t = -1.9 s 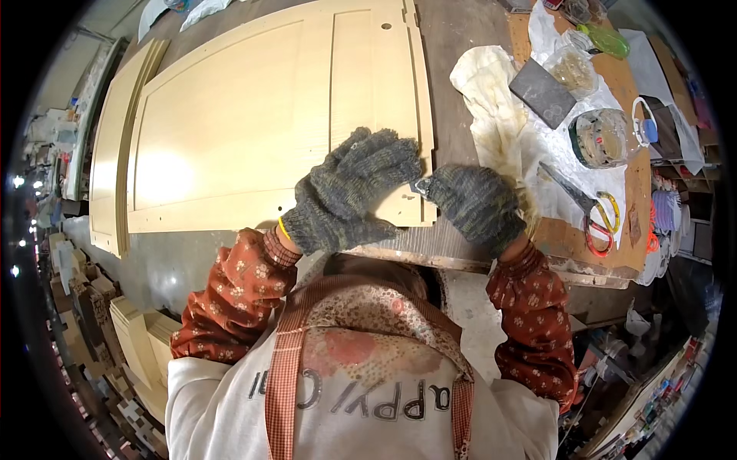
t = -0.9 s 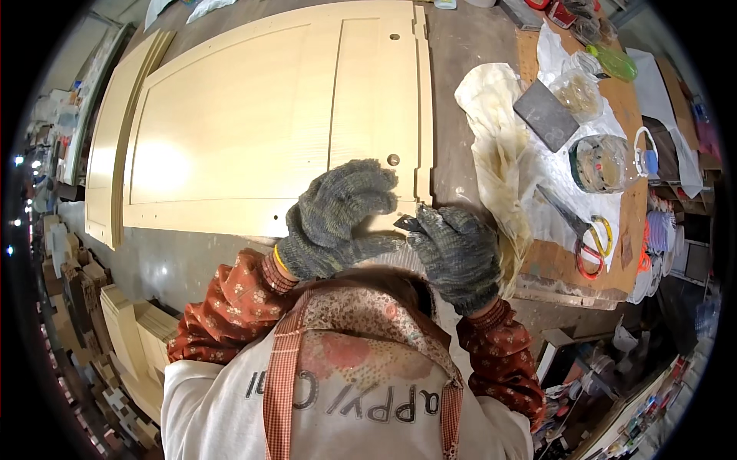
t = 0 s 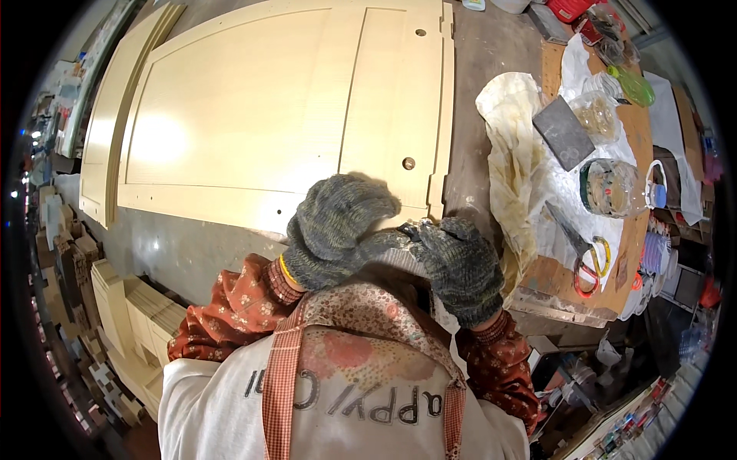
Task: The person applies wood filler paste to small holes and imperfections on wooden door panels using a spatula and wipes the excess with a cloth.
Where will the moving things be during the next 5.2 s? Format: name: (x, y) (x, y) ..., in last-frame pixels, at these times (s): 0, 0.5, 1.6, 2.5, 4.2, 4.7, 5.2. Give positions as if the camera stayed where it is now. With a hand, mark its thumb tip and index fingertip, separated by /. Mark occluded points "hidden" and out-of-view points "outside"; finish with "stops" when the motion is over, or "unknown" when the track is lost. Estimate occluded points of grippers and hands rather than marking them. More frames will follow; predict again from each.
dark metal scraper blade: (409, 229) (412, 217) (412, 217) (413, 222) (416, 222) (415, 215) (416, 223)

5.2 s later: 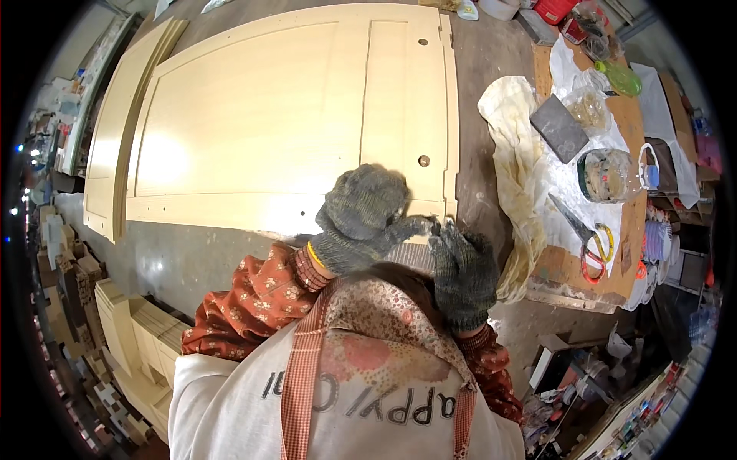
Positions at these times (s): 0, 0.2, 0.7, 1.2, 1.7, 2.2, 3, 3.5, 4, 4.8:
dark metal scraper blade: (431, 221) (430, 225) (428, 223) (432, 221) (462, 220) (444, 210) (443, 210) (429, 229) stops
left hand: (417, 223)/(404, 199) (420, 226)/(407, 205) (419, 230)/(404, 206) (425, 229)/(401, 207) (419, 229)/(398, 211) (421, 248)/(429, 184) (417, 247)/(425, 182) (421, 236)/(416, 182) (425, 240)/(410, 185) (424, 233)/(416, 186)
right hand: (438, 250)/(439, 234) (441, 250)/(446, 237) (440, 256)/(438, 238) (441, 250)/(440, 231) (473, 238)/(475, 219) (460, 234)/(450, 208) (459, 230)/(447, 210) (447, 239)/(451, 220) (440, 246)/(448, 211) (404, 270)/(424, 214)

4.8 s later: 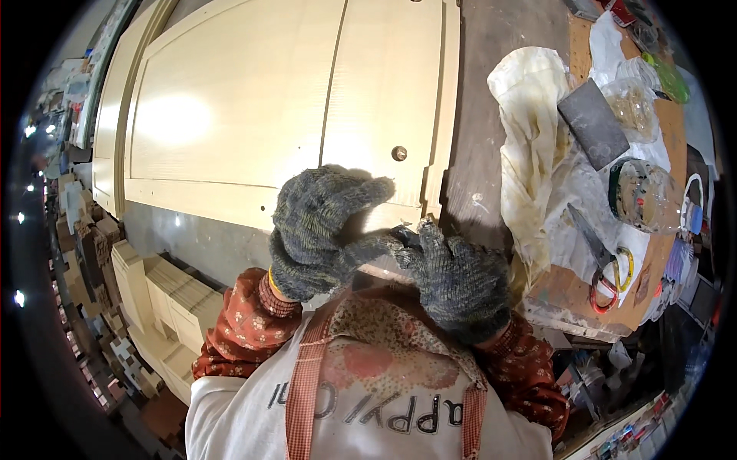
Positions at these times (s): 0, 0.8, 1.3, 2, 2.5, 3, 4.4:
dark metal scraper blade: (402, 233) (413, 216) (409, 233) (410, 229) (408, 229) (417, 215) (414, 218)
right hand: (366, 285)/(401, 218) (416, 250)/(432, 216) (407, 255)/(429, 217) (420, 263)/(413, 224) (388, 283)/(405, 223) (424, 256)/(407, 217) (432, 254)/(419, 218)

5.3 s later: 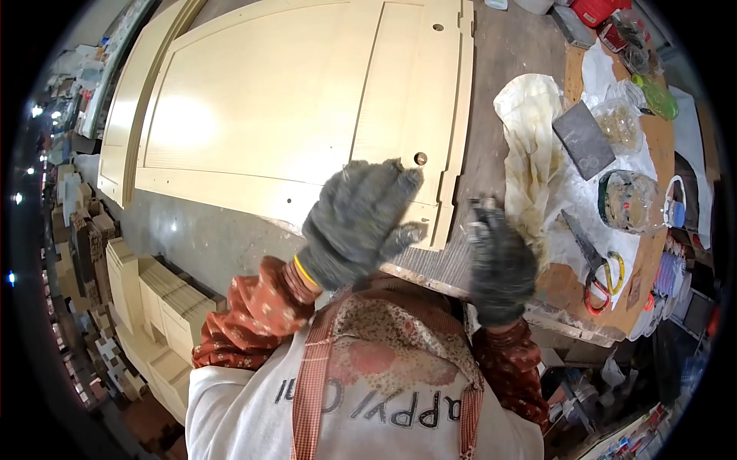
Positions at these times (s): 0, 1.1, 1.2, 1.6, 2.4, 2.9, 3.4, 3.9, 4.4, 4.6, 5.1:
dark metal scraper blade: (476, 206) (461, 212) (460, 207) (451, 199) (457, 179) (489, 175) (514, 195) (512, 222) (509, 248) stops
left hand: (419, 230)/(414, 174) (370, 243)/(402, 251) (380, 264)/(386, 236) (370, 243)/(370, 202) (394, 248)/(388, 187) (397, 247)/(390, 187) (423, 247)/(451, 234) (401, 291)/(431, 284) (278, 205)/(261, 180) (268, 191)/(256, 165) (345, 225)/(321, 185)
right hand: (478, 231)/(491, 202) (470, 242)/(465, 212) (472, 233)/(465, 210) (457, 221)/(448, 199) (434, 200)/(454, 198) (483, 202)/(484, 184) (511, 216)/(523, 190) (499, 261)/(514, 225) (430, 281)/(436, 248) (414, 288)/(420, 253) (459, 292)/(471, 268)

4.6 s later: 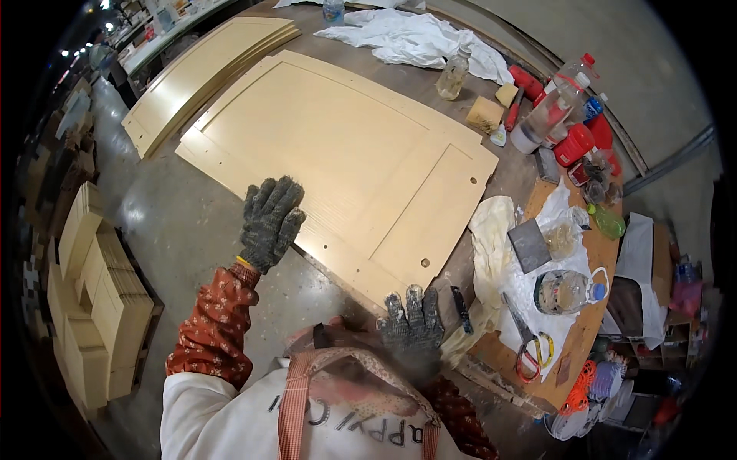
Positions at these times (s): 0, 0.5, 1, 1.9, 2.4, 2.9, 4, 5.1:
small cup of wood filler: (560, 239) (560, 239) (560, 239) (560, 239) (560, 239) (562, 241) (344, 372) (372, 356)
clear plastic cover: (564, 235) (564, 235) (564, 235) (569, 233) (581, 192) (517, 159) stops
left hand: (295, 215)/(296, 191) (348, 260)/(346, 224) (369, 301)/(384, 278) (559, 257)/(585, 216) (585, 220)/(593, 173) (558, 247)/(570, 207) (348, 376)/(346, 332) (368, 372)/(377, 334)
right hand: (382, 325)/(395, 298) (418, 334)/(432, 313) (531, 332)/(543, 315) (584, 220)/(582, 216) (612, 239)/(611, 227) (586, 244)/(585, 237) (370, 396)/(349, 390) (415, 370)/(407, 353)

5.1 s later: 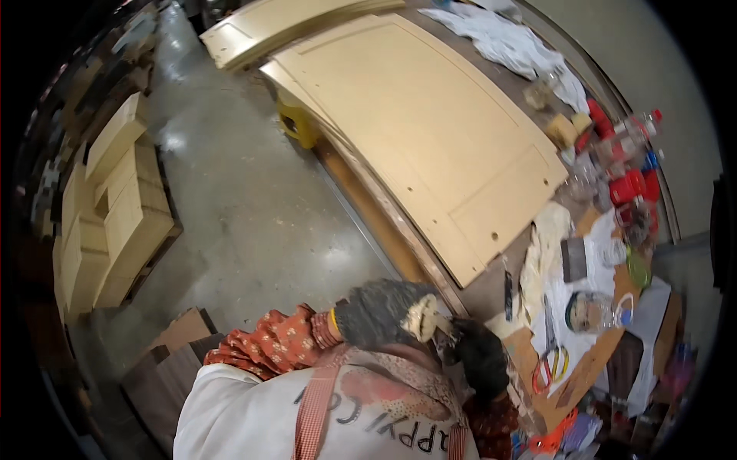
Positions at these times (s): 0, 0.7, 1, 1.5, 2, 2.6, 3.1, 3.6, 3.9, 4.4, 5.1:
small cup of wood filler: (421, 317) (430, 300) (421, 294) (422, 293) (422, 294) (419, 295) (417, 296) (429, 310) (412, 291) (406, 290) (399, 288)
narrow filler spatula: (443, 327) (483, 285) (481, 278) (479, 280) (482, 278) (472, 278) (477, 281) (451, 322) (489, 292) (475, 280) (481, 282)
small white rag: hidden (470, 341) (466, 339) (469, 339) (473, 339) (471, 340) (479, 339) (468, 343) (487, 336) (473, 340) (471, 339)
left hand: (411, 334)/(428, 298) (445, 325)/(442, 282) (438, 315)/(430, 275) (441, 316)/(431, 277) (437, 315)/(429, 275) (433, 314)/(426, 275) (429, 312)/(422, 275) (434, 331)/(444, 287) (421, 316)/(426, 270) (421, 311)/(420, 270) (414, 306)/(411, 267)
right hand: (454, 345)/(450, 326) (493, 311)/(486, 304) (488, 305)/(489, 291) (489, 300)/(493, 285) (495, 301)/(494, 287) (484, 298)/(484, 282) (491, 297)/(489, 281) (475, 333)/(471, 315) (509, 309)/(508, 297) (489, 295)/(484, 290) (492, 301)/(492, 290)

